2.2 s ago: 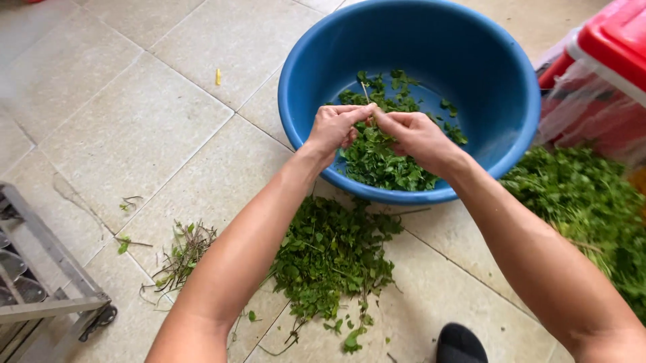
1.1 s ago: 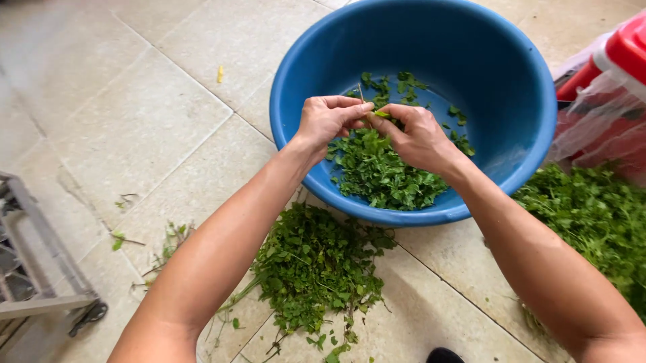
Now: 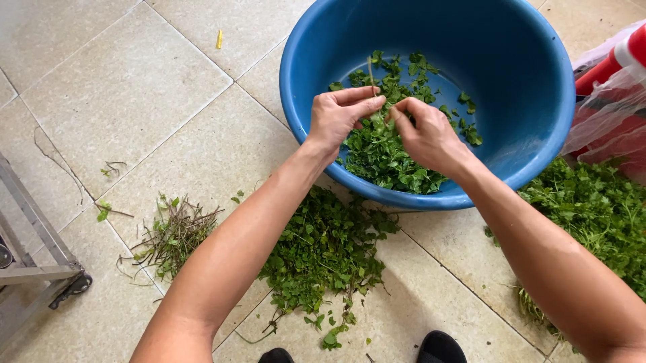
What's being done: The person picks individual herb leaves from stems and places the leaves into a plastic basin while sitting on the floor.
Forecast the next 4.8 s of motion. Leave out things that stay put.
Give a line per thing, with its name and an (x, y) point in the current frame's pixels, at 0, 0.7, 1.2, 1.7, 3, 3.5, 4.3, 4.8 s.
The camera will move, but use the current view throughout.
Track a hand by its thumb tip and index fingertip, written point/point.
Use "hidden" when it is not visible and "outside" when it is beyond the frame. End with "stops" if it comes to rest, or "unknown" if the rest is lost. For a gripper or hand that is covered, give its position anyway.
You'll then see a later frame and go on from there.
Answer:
thin herb sprig: (376, 93) (376, 90) (376, 87) (199, 156) hidden hidden hidden hidden
left hand: (380, 99)/(377, 91) (379, 93)/(378, 91) (380, 87)/(377, 84) (201, 173)/(202, 165) (282, 142)/(282, 141) (205, 219)/(198, 217) (285, 177)/(289, 171) (273, 170)/(274, 161)
right hand: (391, 113)/(392, 115) (391, 106)/(387, 114) (390, 101)/(384, 108) (354, 135)/(358, 141) (302, 152)/(292, 163) (293, 198)/(290, 194) (294, 160)/(288, 150) (313, 199)/(317, 208)

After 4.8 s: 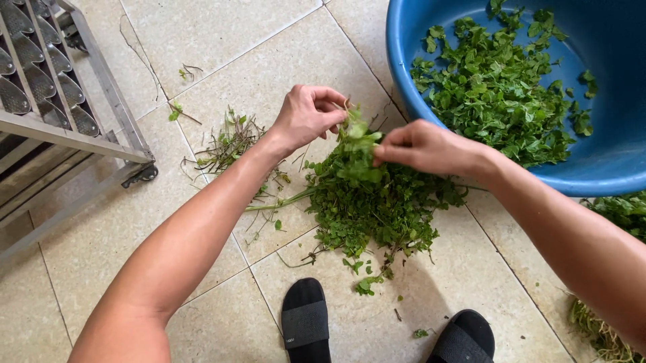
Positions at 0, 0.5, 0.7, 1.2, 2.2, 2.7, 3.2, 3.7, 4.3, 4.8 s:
branched leafy mint sprig: (356, 144) (360, 153) (362, 150) (369, 146) (381, 145) (374, 133) (373, 131) (376, 143) (370, 143) (376, 137)
left hand: (343, 114)/(346, 105) (352, 122)/(355, 104) (359, 119)/(360, 91) (361, 121)/(374, 105) (376, 118)/(380, 98) (371, 96)/(363, 93) (374, 93)/(357, 102) (381, 95)/(365, 114) (364, 89)/(356, 108) (374, 84)/(362, 106)
right hand: (378, 155)/(378, 166) (385, 106)/(387, 100) (370, 122)/(376, 125) (400, 106)/(397, 112) (388, 121)/(388, 119) (403, 110)/(387, 103) (381, 114)/(383, 108) (385, 108)/(389, 105) (383, 115)/(386, 105) (401, 89)/(398, 105)

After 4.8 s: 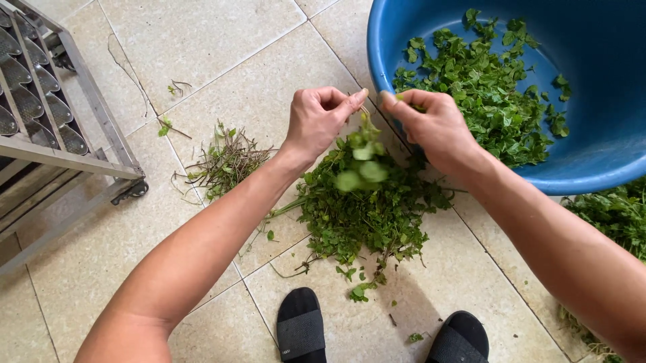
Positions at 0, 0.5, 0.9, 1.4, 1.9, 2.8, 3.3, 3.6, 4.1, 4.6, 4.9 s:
branched leafy mint sprig: (364, 146) (370, 142) (371, 139) (372, 146) (368, 128) (376, 122) (379, 124) (380, 122) (379, 119) (379, 109) (379, 101)
left hand: (361, 96)/(350, 117) (357, 84)/(343, 117) (372, 103)/(368, 98) (373, 112)/(374, 106) (356, 105)/(354, 104) (375, 104)/(370, 108) (361, 95)/(362, 96) (366, 95)/(368, 94) (362, 89)/(366, 86) (371, 90)/(371, 87) (372, 88)/(370, 86)
right hand: (386, 100)/(385, 115) (377, 119)/(377, 117) (382, 120)/(381, 132) (384, 125)/(381, 136) (396, 114)/(385, 111) (383, 111)/(384, 120) (391, 105)/(379, 106) (379, 118)/(380, 129) (398, 95)/(394, 115) (383, 107)/(383, 115) (385, 93)/(389, 101)

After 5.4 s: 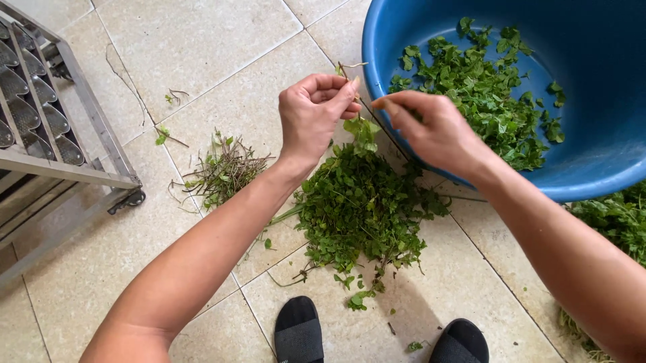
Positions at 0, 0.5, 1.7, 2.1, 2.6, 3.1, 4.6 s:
branched leafy mint sprig: (355, 109) (371, 123) (356, 108) (359, 113) (364, 112) (356, 105) (337, 81)
left hand: (353, 82)/(351, 84) (370, 102)/(371, 98) (359, 93)/(353, 89) (358, 88)/(352, 90) (370, 102)/(369, 101) (374, 105)/(364, 107) (356, 93)/(355, 95)
right hand: (386, 111)/(376, 106) (376, 117)/(379, 125) (394, 103)/(392, 109) (369, 132)/(370, 126) (377, 123)/(382, 121) (403, 90)/(396, 102) (400, 95)/(402, 113)

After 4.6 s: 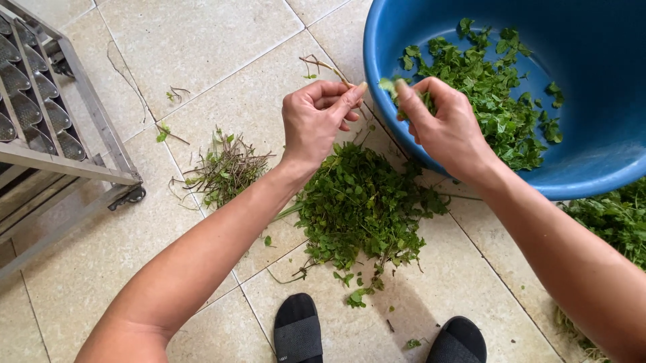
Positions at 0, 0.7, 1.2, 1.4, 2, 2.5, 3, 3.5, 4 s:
branched leafy mint sprig: (338, 77) (183, 102) stops
small yellowish herb sprig: hidden hidden (352, 132) (361, 142) (364, 145) hidden hidden hidden hidden
small green herb sprig: hidden hidden hidden hidden hidden hidden hidden (349, 145) (353, 125)
handful of plucked herb leaves: (406, 98) (432, 117) hidden hidden hidden hidden hidden hidden hidden
left hand: (357, 90)/(356, 91) (312, 157)/(308, 158) (333, 150)/(334, 149) (345, 154)/(347, 155) (349, 153)/(351, 155) (286, 155)/(287, 158) (318, 184)/(327, 171) (349, 148)/(353, 156) (350, 124)/(361, 121)
right hand: (401, 92)/(402, 110) (431, 90)/(425, 109) (385, 142)/(376, 134) (375, 149)/(365, 134) (374, 137)/(381, 138) (363, 143)/(376, 153) (353, 201)/(351, 195) (372, 147)/(361, 149) (368, 131)/(360, 137)

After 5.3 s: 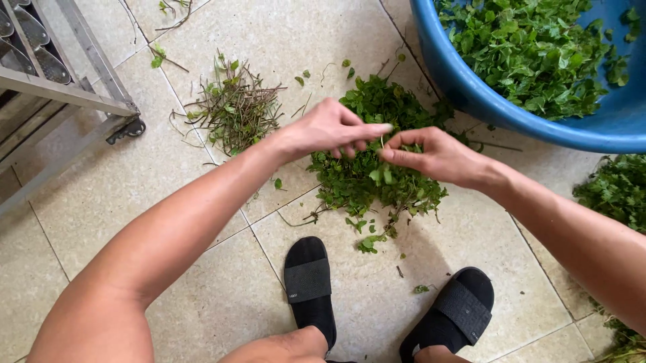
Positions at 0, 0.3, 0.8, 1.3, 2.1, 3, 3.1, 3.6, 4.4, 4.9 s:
short leafy herb sprig: (383, 163) (388, 124) (355, 85) hidden hidden hidden hidden hidden hidden hidden
long-stemmed mint sprig: hidden hidden hidden hidden (366, 148) (421, 92) (427, 78) (388, 84) (373, 97) (379, 65)
small bunch of plucked leaves: hidden (413, 138) (378, 101) (372, 106) (421, 108) (444, 90) (447, 87) (463, 74) hidden hidden
left hand: (380, 132)/(368, 142) (389, 89)/(386, 99) (346, 68)/(348, 68) (313, 63)/(314, 73) (344, 156)/(344, 155) (400, 74)/(415, 36) (418, 53)/(426, 30) (405, 9)/(405, 14) (393, 19)/outside (402, 19)/(380, 51)
right hand: (385, 158)/(383, 162) (393, 115)/(387, 130) (363, 74)/(356, 80) (367, 91)/(364, 100) (400, 99)/(389, 89) (420, 72)/(414, 93) (428, 57)/(418, 81) (453, 34)/(434, 59) (393, 74)/(383, 92) (419, 54)/(409, 86)

